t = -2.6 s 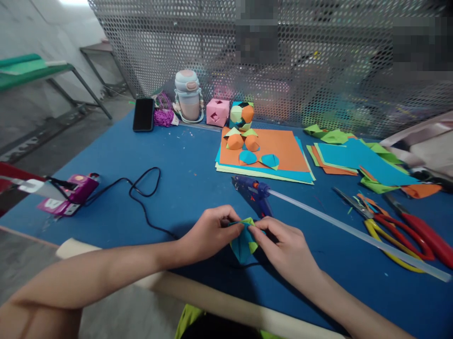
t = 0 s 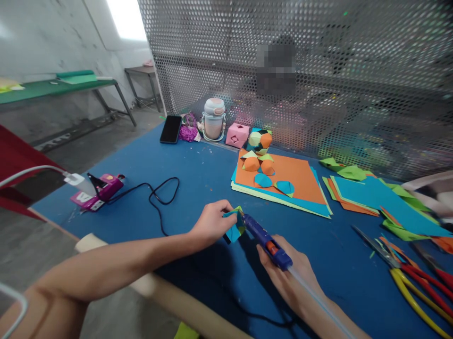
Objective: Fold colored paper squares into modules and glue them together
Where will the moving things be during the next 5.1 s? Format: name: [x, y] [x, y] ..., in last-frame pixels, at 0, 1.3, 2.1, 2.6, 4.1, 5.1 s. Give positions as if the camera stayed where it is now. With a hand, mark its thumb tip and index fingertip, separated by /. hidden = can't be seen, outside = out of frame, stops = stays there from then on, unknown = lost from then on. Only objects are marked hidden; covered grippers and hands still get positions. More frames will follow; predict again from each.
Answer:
blue and green folded paper module: [235, 225] [235, 226] [233, 221] [242, 235] [257, 268] [259, 271]
dark blue hot glue gun: [268, 243] [267, 244] [286, 236] [275, 217] stops
left hand: [234, 215]/[232, 220] [234, 217]/[232, 221] [233, 213]/[231, 215] [242, 225]/[238, 227] [254, 246]/[258, 253] [255, 254]/[260, 258]
right hand: [262, 248]/[263, 252] [263, 251]/[264, 254] [272, 240]/[274, 254] [273, 225]/[273, 222] [272, 255]/[261, 257] [268, 257]/[260, 260]

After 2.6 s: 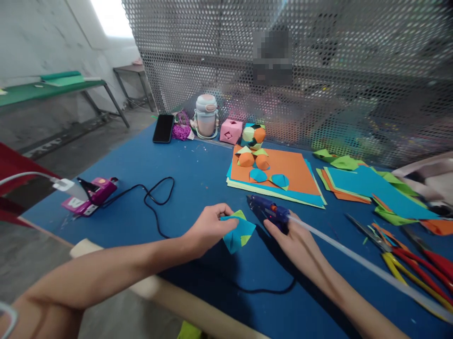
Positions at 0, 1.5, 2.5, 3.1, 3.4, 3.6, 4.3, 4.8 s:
blue and green folded paper module: [238, 231] [254, 262] [256, 265] [255, 256] [257, 250] [259, 251] [262, 250] [261, 247]
left hand: [238, 221]/[234, 223] [250, 241]/[254, 248] [252, 249]/[257, 252] [247, 250]/[256, 256] [250, 241]/[255, 249] [251, 245]/[256, 251] [252, 251]/[260, 256] [254, 245]/[260, 249]
right hand: [268, 219]/[269, 216] [268, 249]/[257, 251] [265, 251]/[256, 254] [263, 258]/[254, 255] [267, 254]/[262, 264] [268, 253]/[265, 266] [271, 255]/[263, 266] [263, 256]/[261, 259]

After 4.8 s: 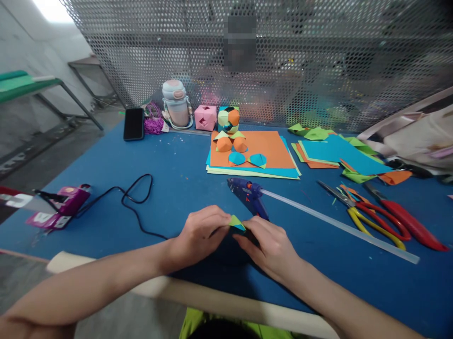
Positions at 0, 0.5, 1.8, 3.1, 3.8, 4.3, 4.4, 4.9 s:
blue and green folded paper module: [237, 225] [239, 224] [232, 226] [223, 213] [232, 228] [233, 232] [234, 232] [238, 249]
left hand: [229, 224]/[234, 227] [231, 224]/[239, 218] [227, 225]/[240, 227] [227, 208]/[229, 211] [237, 215]/[236, 229] [235, 209]/[242, 231] [238, 211]/[243, 232] [246, 225]/[249, 241]
right hand: [240, 232]/[240, 236] [246, 228]/[250, 244] [244, 229]/[246, 231] [263, 259]/[261, 270] [344, 184]/[356, 183] unknown

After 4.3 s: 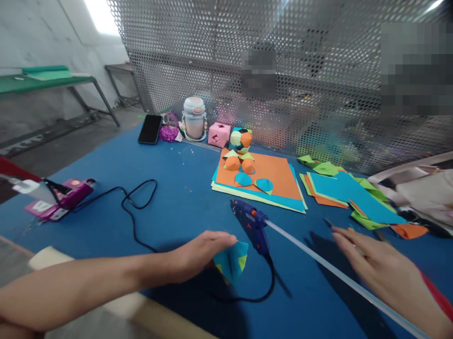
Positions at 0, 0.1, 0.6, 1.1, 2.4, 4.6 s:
blue and green folded paper module: [231, 261] [233, 262] [235, 282] [230, 286] [292, 229] [293, 212]
dark blue hot glue gun: [251, 219] [251, 219] [250, 217] [207, 197] [213, 205] [213, 205]
left hand: [238, 236]/[241, 261] [240, 238]/[242, 262] [247, 256]/[246, 274] [241, 259]/[246, 279] outside [289, 275]/[291, 269]

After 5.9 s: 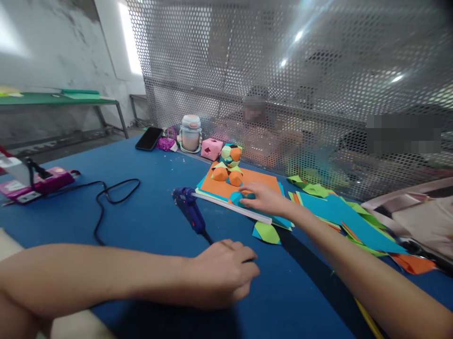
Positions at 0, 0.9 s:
right hand: [242, 199]/[237, 191] [265, 228]/[260, 209]

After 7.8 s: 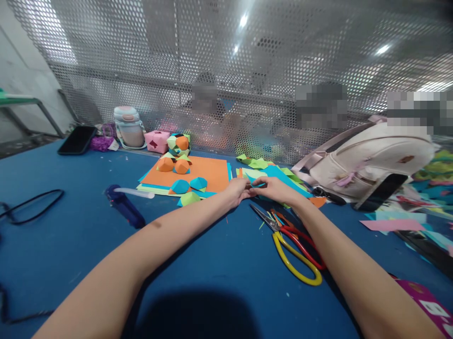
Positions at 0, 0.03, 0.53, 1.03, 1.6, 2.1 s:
pale green paper square: [250, 175] [250, 175] [250, 175] [252, 180] [255, 187] [228, 223]
blue paper square: [260, 175] [260, 175] [262, 183] [257, 184] [258, 167] [260, 179]
right hand: [251, 190]/[252, 190] [251, 189]/[252, 190] [255, 187]/[264, 192] [257, 178]/[265, 186] [267, 170]/[263, 172] [265, 184]/[258, 181]

